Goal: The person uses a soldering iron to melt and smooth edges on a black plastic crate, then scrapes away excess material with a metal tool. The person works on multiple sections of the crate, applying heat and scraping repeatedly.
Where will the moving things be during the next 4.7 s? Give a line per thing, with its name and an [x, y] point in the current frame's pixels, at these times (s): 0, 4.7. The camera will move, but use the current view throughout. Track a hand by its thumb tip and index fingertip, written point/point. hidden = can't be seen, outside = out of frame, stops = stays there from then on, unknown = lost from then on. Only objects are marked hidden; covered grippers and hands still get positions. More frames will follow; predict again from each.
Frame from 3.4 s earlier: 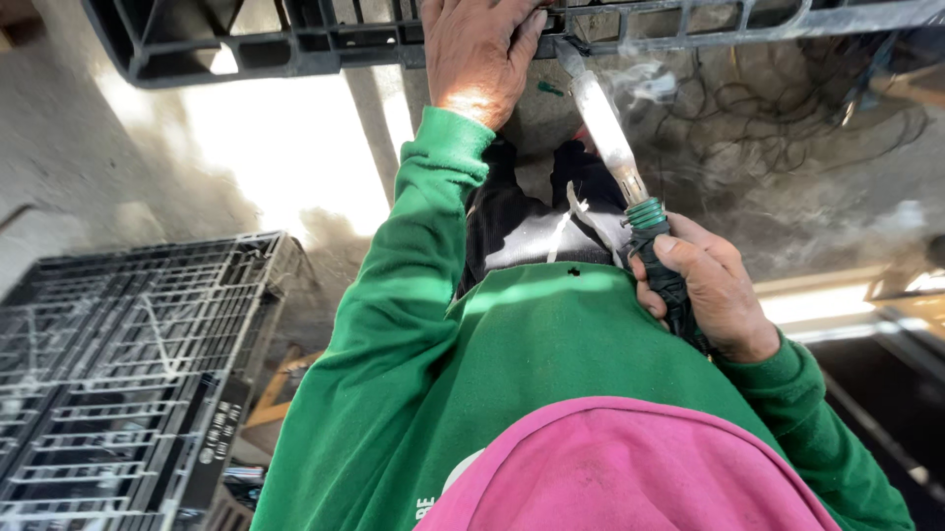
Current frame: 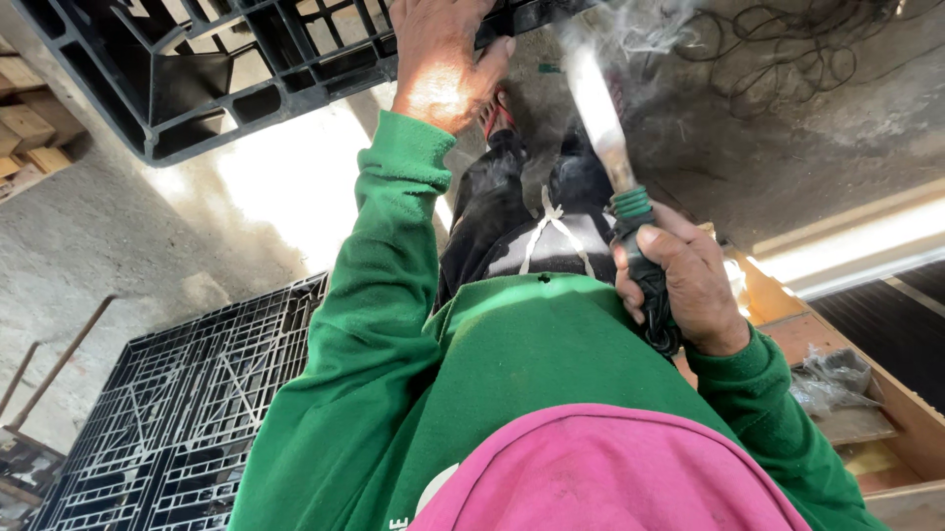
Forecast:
soldering iron with green handle: [626, 195] [570, 218]
left hand: [511, 42]/outside [335, 19]/outside
right hand: [650, 232]/[617, 210] [614, 260]/[579, 224]

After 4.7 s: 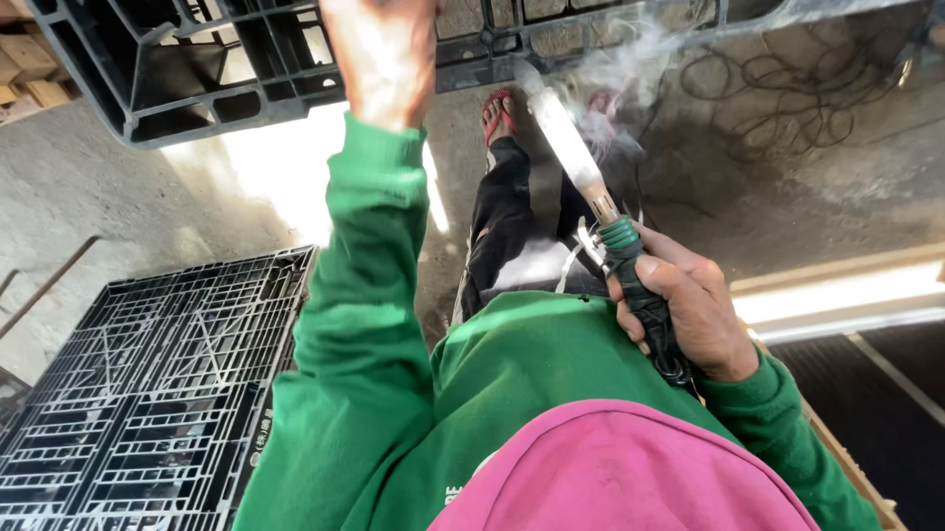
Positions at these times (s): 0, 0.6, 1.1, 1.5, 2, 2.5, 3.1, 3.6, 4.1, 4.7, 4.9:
soldering iron with green handle: [608, 218] [674, 178] [675, 168] [685, 161] [666, 161] [598, 137] [582, 195] [573, 210] [591, 194] [596, 153] [596, 143]
black plastic crate: [295, 52] [295, 52] [295, 52] [295, 52] [295, 52] [295, 52] [295, 52] [457, 24] outside outside outside
small metal scraper: hidden outside outside outside outside [293, 122] [188, 153] [327, 115] [359, 85] [407, 66] [396, 85]
left hand: outside outside [521, 12]/outside [505, 53]/[518, 13] outside [265, 94]/[261, 80] [113, 112]/[176, 126] [284, 58]/[348, 84] [331, 31]/[387, 56] [378, 18]/[431, 38] [372, 32]/[423, 55]
right hand: [649, 264]/[615, 228] [690, 237]/[674, 187] [690, 231]/[678, 178] [700, 232]/[677, 181] [658, 239]/[678, 171] [624, 212]/[628, 142] [607, 273]/[598, 203] [568, 289]/[570, 230] [573, 274]/[575, 249] [578, 237]/[572, 217] [576, 229]/[579, 185]

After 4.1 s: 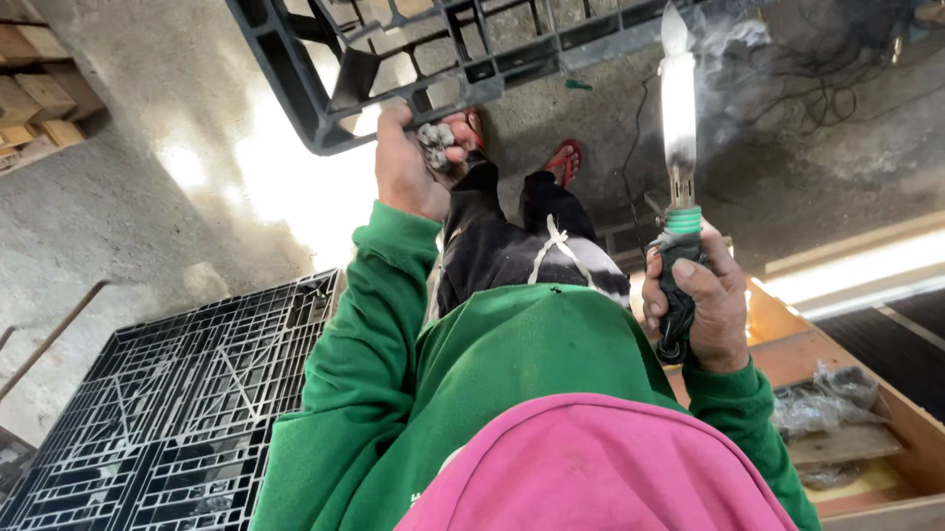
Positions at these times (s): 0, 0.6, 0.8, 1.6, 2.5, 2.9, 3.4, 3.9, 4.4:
soldering iron with green handle: [681, 189] [679, 152] [679, 144] [753, 15] outside outside outside outside outside
black plastic crate: [502, 37] outside outside outside outside outside outside stops
small metal scraper: [436, 143] [472, 115] [474, 136] outside [257, 41] [294, 94] [305, 53] outside outside
left hand: [404, 104]/[457, 112] [438, 81]/[489, 86] [447, 97]/[492, 104] outside [274, 16]/[283, 33] [313, 70]/[320, 82] [306, 19]/[302, 24] outside outside
right hand: [683, 265]/[674, 241] [681, 231]/[666, 214] [679, 225]/[669, 184] [685, 110]/[707, 57] [701, 62]/[723, 32] [715, 41]/[732, 23] [767, 4]/outside outside outside

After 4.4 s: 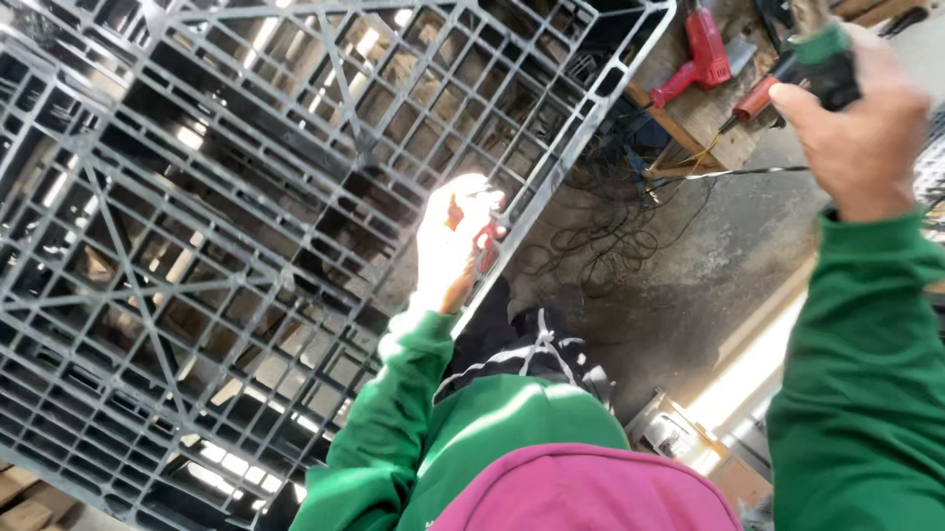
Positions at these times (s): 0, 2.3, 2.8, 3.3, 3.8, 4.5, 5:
soldering iron with green handle: [815, 32] outside hidden hidden hidden hidden hidden
hand saw with blue handle: hidden outside [565, 229] [582, 255] [554, 271] [537, 275] [534, 272]
right hand: [786, 99]/[822, 56] outside [605, 257]/[605, 245] [612, 288]/[612, 279] [592, 299]/[586, 289] [569, 301]/[563, 289] [567, 298]/[560, 285]

